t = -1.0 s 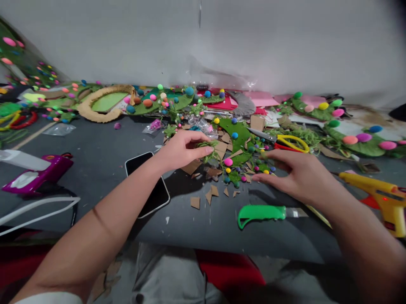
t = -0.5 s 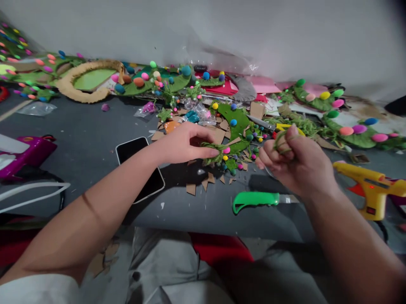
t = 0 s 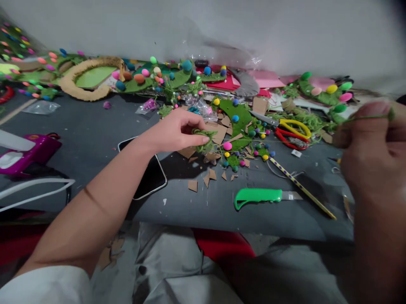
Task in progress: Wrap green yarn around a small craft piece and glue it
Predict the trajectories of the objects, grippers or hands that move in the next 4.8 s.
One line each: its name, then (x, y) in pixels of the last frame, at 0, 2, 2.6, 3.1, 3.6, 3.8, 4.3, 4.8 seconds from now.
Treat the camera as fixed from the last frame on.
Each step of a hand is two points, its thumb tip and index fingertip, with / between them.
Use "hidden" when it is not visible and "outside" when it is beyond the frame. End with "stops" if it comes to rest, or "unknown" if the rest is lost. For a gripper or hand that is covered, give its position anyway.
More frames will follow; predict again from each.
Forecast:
tangled bunch of green yarn: (207, 141) (206, 131) (210, 138) (212, 138) (214, 140) (216, 142) (224, 149) (208, 116)
loose green yarn strand: (371, 118) (267, 156) (267, 176) (271, 178) (275, 181) stops
left hand: (207, 141)/(201, 141) (206, 132)/(203, 130) (211, 138)/(208, 135) (213, 141)/(209, 138) (215, 142)/(211, 139) (216, 145)/(213, 141) (217, 149)/(224, 143) (200, 122)/(202, 110)
right hand: (376, 100)/(357, 142) (262, 159)/(267, 165) (271, 181)/(260, 172) unknown

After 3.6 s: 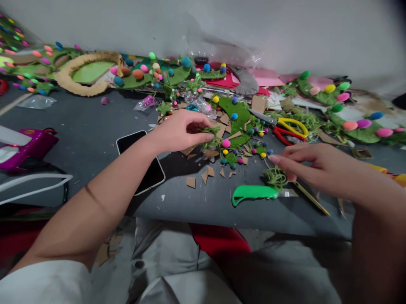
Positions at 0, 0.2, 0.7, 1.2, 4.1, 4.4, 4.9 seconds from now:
tangled bunch of green yarn: (213, 138) (214, 140) (222, 147) (206, 113) (208, 125) (214, 137) (217, 139)
left hand: (213, 139)/(209, 136) (215, 142)/(211, 139) (215, 146)/(222, 140) (199, 119)/(201, 107) (207, 127)/(211, 120) (216, 142)/(220, 132) (217, 142)/(219, 136)
right hand: (271, 165)/(290, 179) (266, 154)/(272, 161) (235, 150)/(231, 150) (259, 136)/(258, 140) unknown

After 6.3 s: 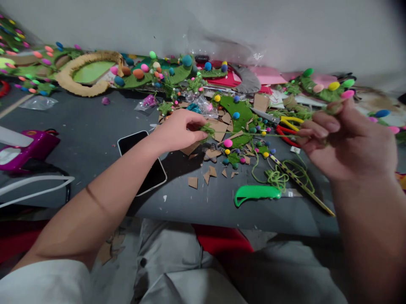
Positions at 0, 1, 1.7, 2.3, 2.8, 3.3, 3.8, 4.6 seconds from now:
tangled bunch of green yarn: (208, 130) (206, 129) (202, 129) (205, 131) (205, 133) (201, 130) (196, 117) (200, 127)
long green yarn strand: (324, 117) (271, 150) (299, 132) (313, 131) (260, 144) (279, 136) (268, 145) (253, 145)
left hand: (208, 136)/(202, 134) (205, 134)/(204, 132) (201, 133)/(200, 133) (202, 134)/(203, 131) (202, 136)/(203, 135) (200, 134)/(201, 133) (195, 123)/(196, 125) (200, 131)/(202, 132)
right hand: (331, 101)/(332, 120) (272, 150)/(272, 148) (283, 132)/(289, 141) (297, 109)/(299, 134) (261, 147)/(259, 146) (260, 131)/(267, 145) (262, 147)/(269, 154) (252, 150)/(260, 160)

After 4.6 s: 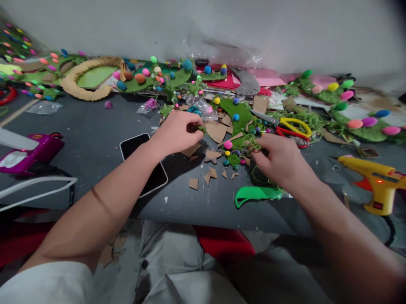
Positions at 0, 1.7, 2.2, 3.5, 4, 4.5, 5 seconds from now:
tangled bunch of green yarn: (200, 129) (190, 119) (191, 121) (191, 121) (192, 121) (192, 122) (197, 128)
long green yarn strand: (252, 146) (290, 127) (297, 129) (312, 152) (320, 116) (340, 105) (284, 120)
small white tag: (296, 152) (296, 152) (296, 152) (296, 152) (284, 146) (270, 140) (260, 135)
small grey yarn star: hidden hidden hidden hidden (295, 133) (281, 140) (281, 140)
left hand: (200, 133)/(202, 134) (190, 123)/(195, 122) (191, 124)/(195, 124) (191, 125)/(196, 126) (192, 125)/(196, 125) (192, 125)/(196, 125) (193, 133)/(201, 129)
right hand: (252, 151)/(260, 161) (282, 129)/(275, 138) (295, 125)/(319, 140) (325, 149)/(320, 141) (321, 117)/(323, 100) (333, 114)/(331, 98) (289, 124)/(283, 113)

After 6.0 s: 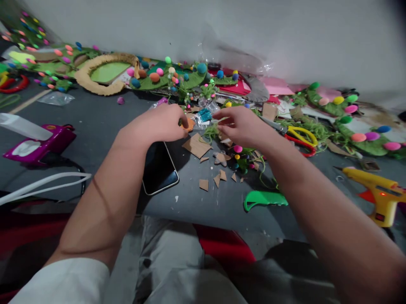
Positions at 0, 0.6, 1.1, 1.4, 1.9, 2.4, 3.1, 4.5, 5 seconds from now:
tangled bunch of green yarn: (213, 132) (214, 134) (225, 137) (227, 131) (215, 115) (196, 105) (208, 105) (212, 136) (211, 156)
left hand: (185, 134)/(184, 131) (214, 147)/(232, 131) (228, 145)/(240, 135) (227, 133)/(232, 130) (216, 112)/(215, 112) (191, 97)/(197, 97) (206, 104)/(207, 93) (221, 111)/(224, 111) (238, 140)/(235, 139)
right hand: (224, 125)/(213, 117) (239, 135)/(239, 140) (231, 147)/(225, 135) (233, 142)/(229, 138) (242, 132)/(242, 137) (247, 147)/(248, 151) (283, 111)/(286, 119) (272, 122)/(279, 94) (235, 141)/(230, 132)

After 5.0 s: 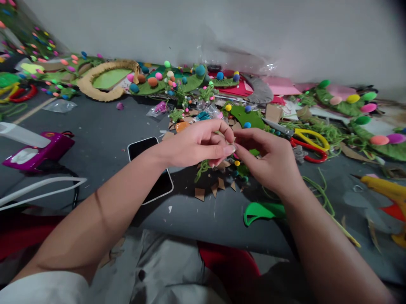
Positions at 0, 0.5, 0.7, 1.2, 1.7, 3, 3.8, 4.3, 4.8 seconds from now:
tangled bunch of green yarn: (204, 165) (203, 159) (200, 156) (200, 157) (197, 151) (210, 139) (213, 143) (212, 136) (209, 135)
left hand: (234, 148)/(230, 146) (233, 142)/(223, 140) (229, 136)/(221, 132) (229, 140)/(223, 134) (222, 137)/(226, 144) (213, 132)/(216, 136) (220, 141)/(223, 143) (213, 139)/(209, 146) (200, 128)/(199, 133)
right hand: (232, 148)/(227, 137) (232, 151)/(223, 147) (240, 149)/(226, 143) (230, 149)/(233, 151) (310, 108)/(311, 114) (297, 105)/(300, 136) (278, 114)/(277, 126) (286, 116)/(290, 128) (284, 117)/(281, 124)

